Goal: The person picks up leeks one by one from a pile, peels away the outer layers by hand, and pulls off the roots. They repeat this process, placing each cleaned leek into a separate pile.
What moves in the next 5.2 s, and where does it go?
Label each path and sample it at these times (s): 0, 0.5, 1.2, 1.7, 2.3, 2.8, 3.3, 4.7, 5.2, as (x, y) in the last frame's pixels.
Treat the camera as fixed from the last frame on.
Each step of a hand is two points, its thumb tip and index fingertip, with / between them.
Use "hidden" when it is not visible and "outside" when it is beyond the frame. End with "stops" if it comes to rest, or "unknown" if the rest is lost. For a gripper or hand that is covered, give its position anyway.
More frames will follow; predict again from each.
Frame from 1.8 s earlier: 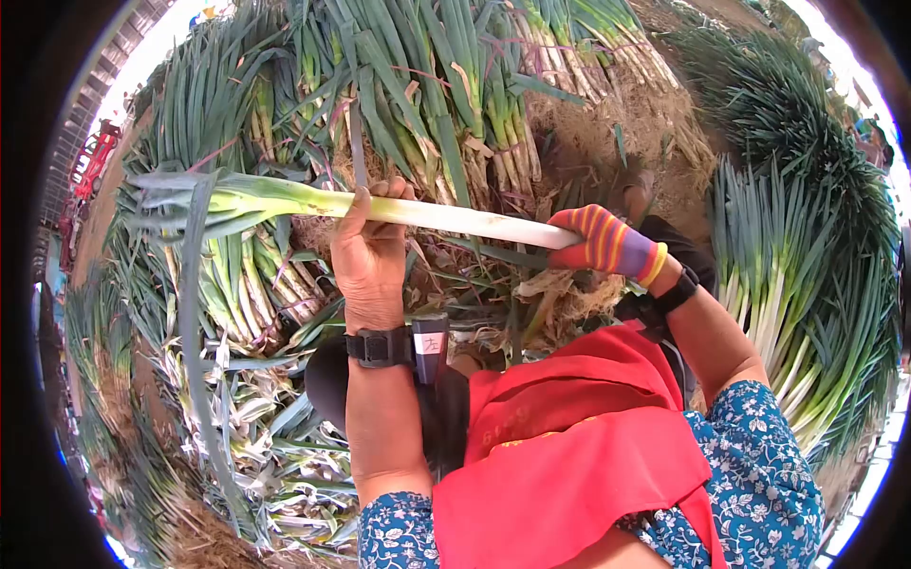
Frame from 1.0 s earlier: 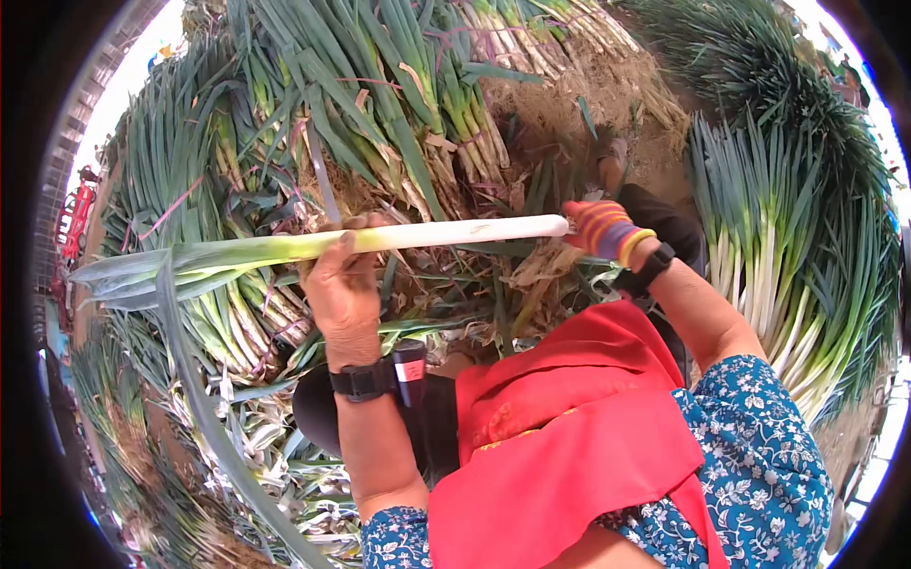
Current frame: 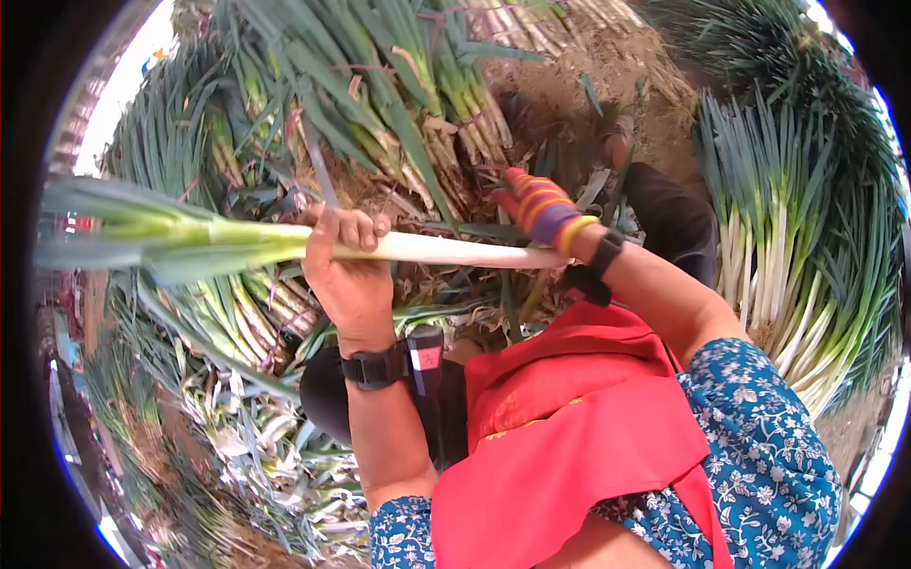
long white-stemmed leek: (335, 243) (344, 226) (331, 249) (371, 229) (332, 246) (477, 180) (826, 217) hidden hidden
leek with yellowish stem: hidden hidden hidden hidden hidden hidden hidden (422, 81) (360, 121)
left hand: (332, 218)/(327, 217) (350, 200)/(349, 202) (310, 229)/(319, 233) (301, 225)/(314, 229) (287, 244)/(298, 247) (480, 183)/(478, 156) (481, 136)/(487, 131) (399, 142)/(400, 139) (365, 132)/(353, 121)
right hand: (500, 197)/(511, 191) (536, 289)/(529, 244) (560, 188)/(553, 196) (611, 204)/(621, 159) (665, 188)/(670, 182) (549, 204)/(548, 175) (819, 249)/(830, 247) (486, 189)/(483, 179) (505, 255)/(508, 229)

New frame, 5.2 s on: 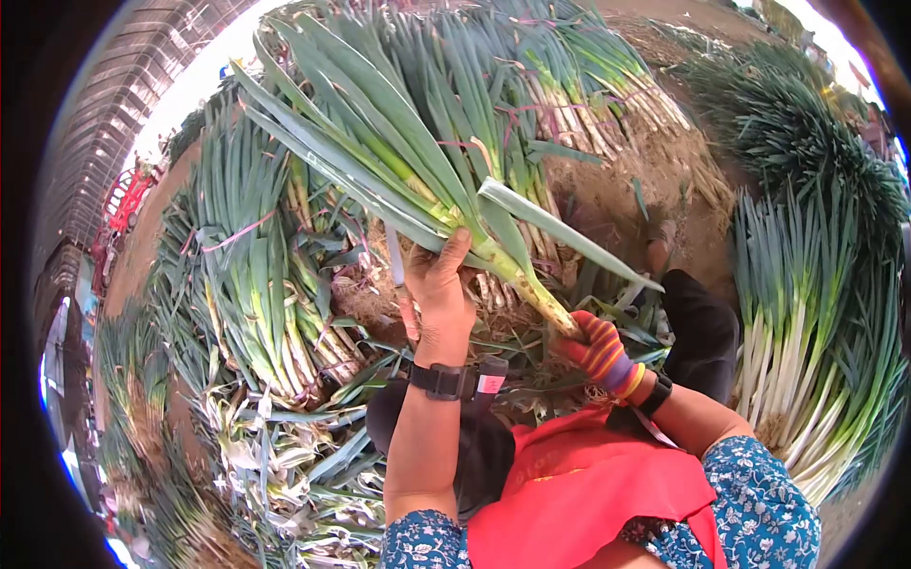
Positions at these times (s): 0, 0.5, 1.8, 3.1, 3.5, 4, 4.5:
leek with yellowish stem: (455, 220) (449, 224) (416, 282) (396, 264) (394, 275) (392, 282) (185, 406)
left hand: (463, 235)/(450, 220) (476, 282)/(456, 280) (432, 295)/(430, 277) (389, 274)/(412, 261) (404, 274)/(425, 271) (405, 279)/(421, 289) (143, 367)/(144, 367)
right hand: (554, 350)/(559, 328) (562, 330)/(557, 325) (574, 221)/(577, 219) (545, 362)/(544, 314) (522, 364)/(530, 345) (523, 349)/(523, 324) (530, 386)/(531, 370)

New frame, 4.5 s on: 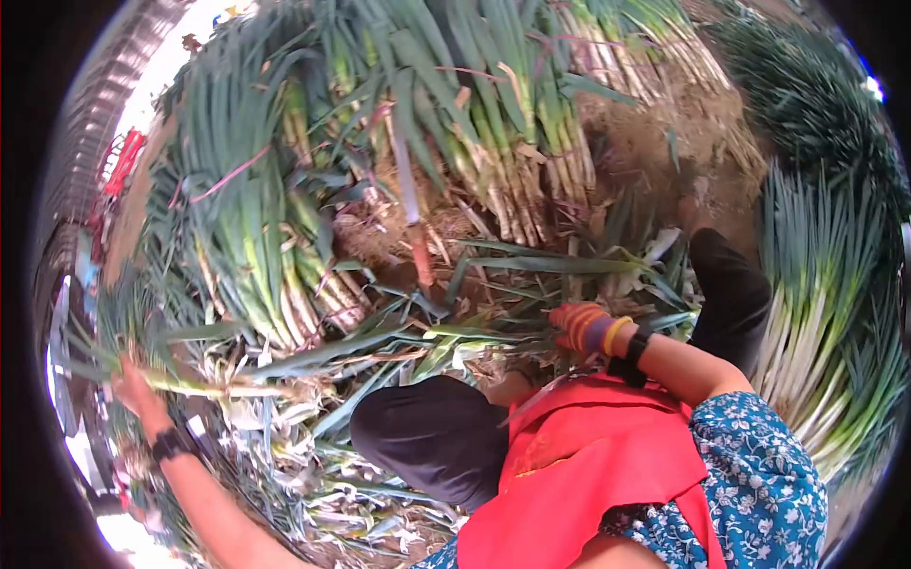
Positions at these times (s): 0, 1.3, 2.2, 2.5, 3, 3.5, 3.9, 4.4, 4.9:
leek with dry brown skin: hidden (519, 176) (184, 377) (249, 399) stops
large long-leaved leek: hidden hidden (527, 124) (526, 116) (574, 76) (609, 136) (508, 167) (440, 186) (432, 122)
left hand: (128, 351)/(131, 349) (529, 177)/(531, 175) (170, 365)/(176, 357) (424, 248)/(429, 237) (513, 199)/(513, 197) (558, 176)/(544, 160) (512, 203)/(497, 178) (460, 208)/(440, 177) (459, 204)/(461, 163)
right hand: (557, 345)/(559, 326) (664, 339)/(649, 323) (538, 288)/(536, 278) (518, 216)/(532, 198) (560, 204)/(554, 212) (608, 321)/(606, 317) (548, 233)/(541, 202) (596, 259)/(594, 240) (581, 257)/(591, 227)

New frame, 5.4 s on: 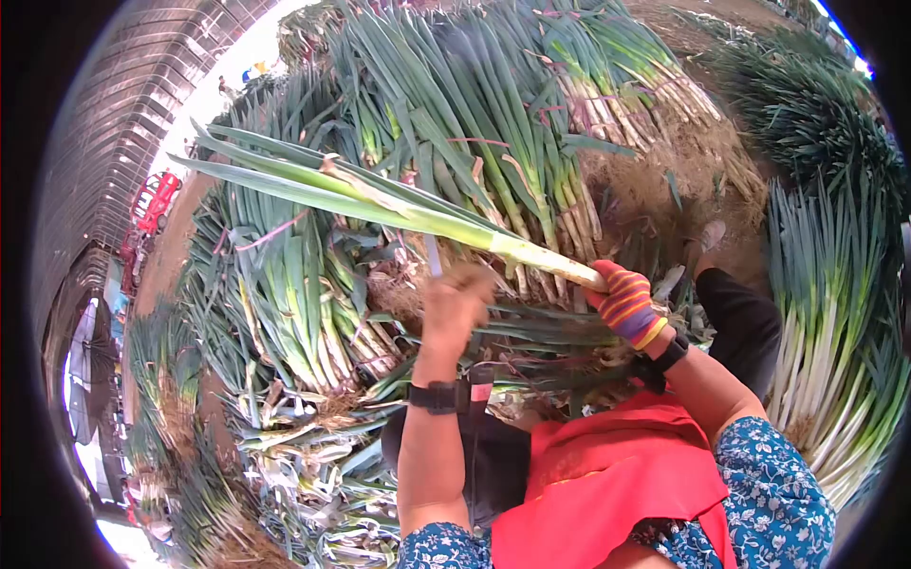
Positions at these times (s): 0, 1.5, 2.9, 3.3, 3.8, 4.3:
large long-leaved leek: (434, 220) (471, 291) (442, 298) (455, 306) (443, 307) (455, 306)
left hand: (495, 289)/(499, 284) (479, 272)/(473, 255) (448, 267)/(440, 261) (453, 275)/(455, 267) (440, 277)/(452, 281) (457, 275)/(474, 277)
right hand: (588, 289)/(594, 268) (618, 244)/(602, 242) (523, 320)/(521, 302) (534, 302)/(542, 297) (644, 322)/(644, 316) (523, 320)/(530, 312)

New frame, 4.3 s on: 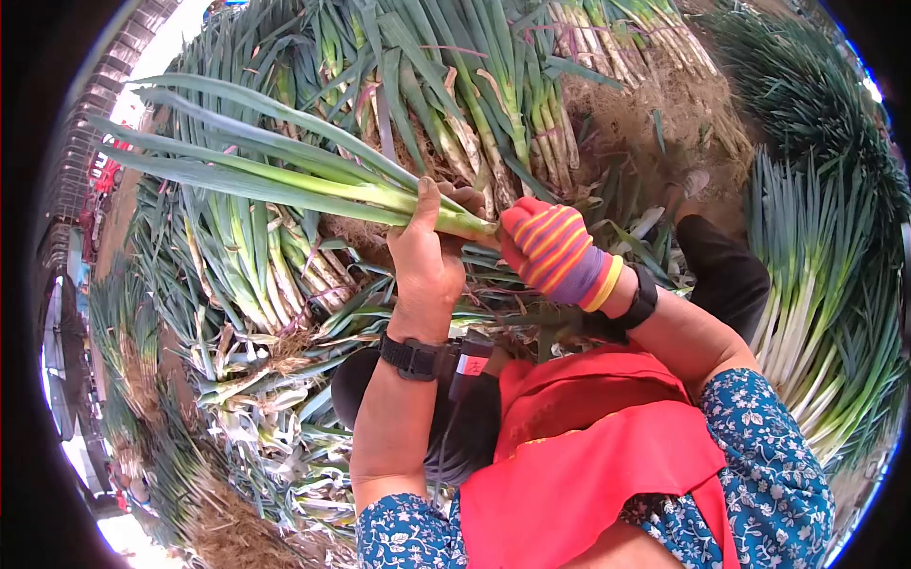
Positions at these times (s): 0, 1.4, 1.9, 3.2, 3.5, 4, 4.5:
large long-leaved leek: (427, 213) (362, 267) (382, 301) (839, 281) hidden hidden hidden
leek with broad broken leaves: hidden hidden hidden hidden (539, 101) (511, 110) (530, 91)
left hand: (426, 181)/(446, 187) (320, 220)/(332, 243) (316, 250)/(325, 270) (522, 134)/(526, 135) (466, 161)/(472, 162) (486, 166)/(489, 169) (527, 135)/(516, 129)
right hand: (504, 242)/(513, 232) (504, 343)/(458, 295) (619, 346)/(615, 325) (828, 340)/(840, 330) (639, 212)/(639, 201) (517, 189)/(517, 176) (562, 219)/(559, 205)

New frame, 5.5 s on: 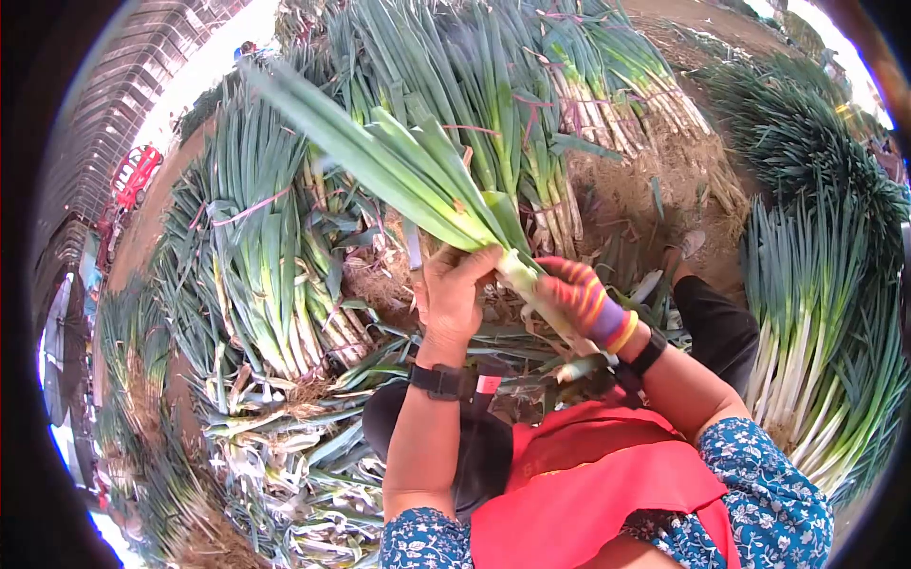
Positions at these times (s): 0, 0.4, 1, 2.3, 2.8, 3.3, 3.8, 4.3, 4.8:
leek with broad broken leaves: (484, 242) (502, 290) (467, 273) (475, 294) (467, 276) (474, 293) (439, 283) (463, 281) (445, 281)
left hand: (489, 248)/(487, 233) (510, 296)/(503, 272) (465, 262)/(465, 250) (498, 289)/(474, 264) (481, 267)/(456, 251) (489, 291)/(468, 274) (448, 281)/(434, 263) (442, 266)/(472, 255) (431, 269)/(450, 257)
right hand: (535, 286)/(527, 270) (572, 311)/(577, 306) (506, 317)/(505, 275) (560, 283)/(569, 277) (525, 293)/(531, 259) (539, 287)/(549, 279) (654, 325)/(657, 321) (520, 319)/(518, 302) (589, 339)/(597, 336)

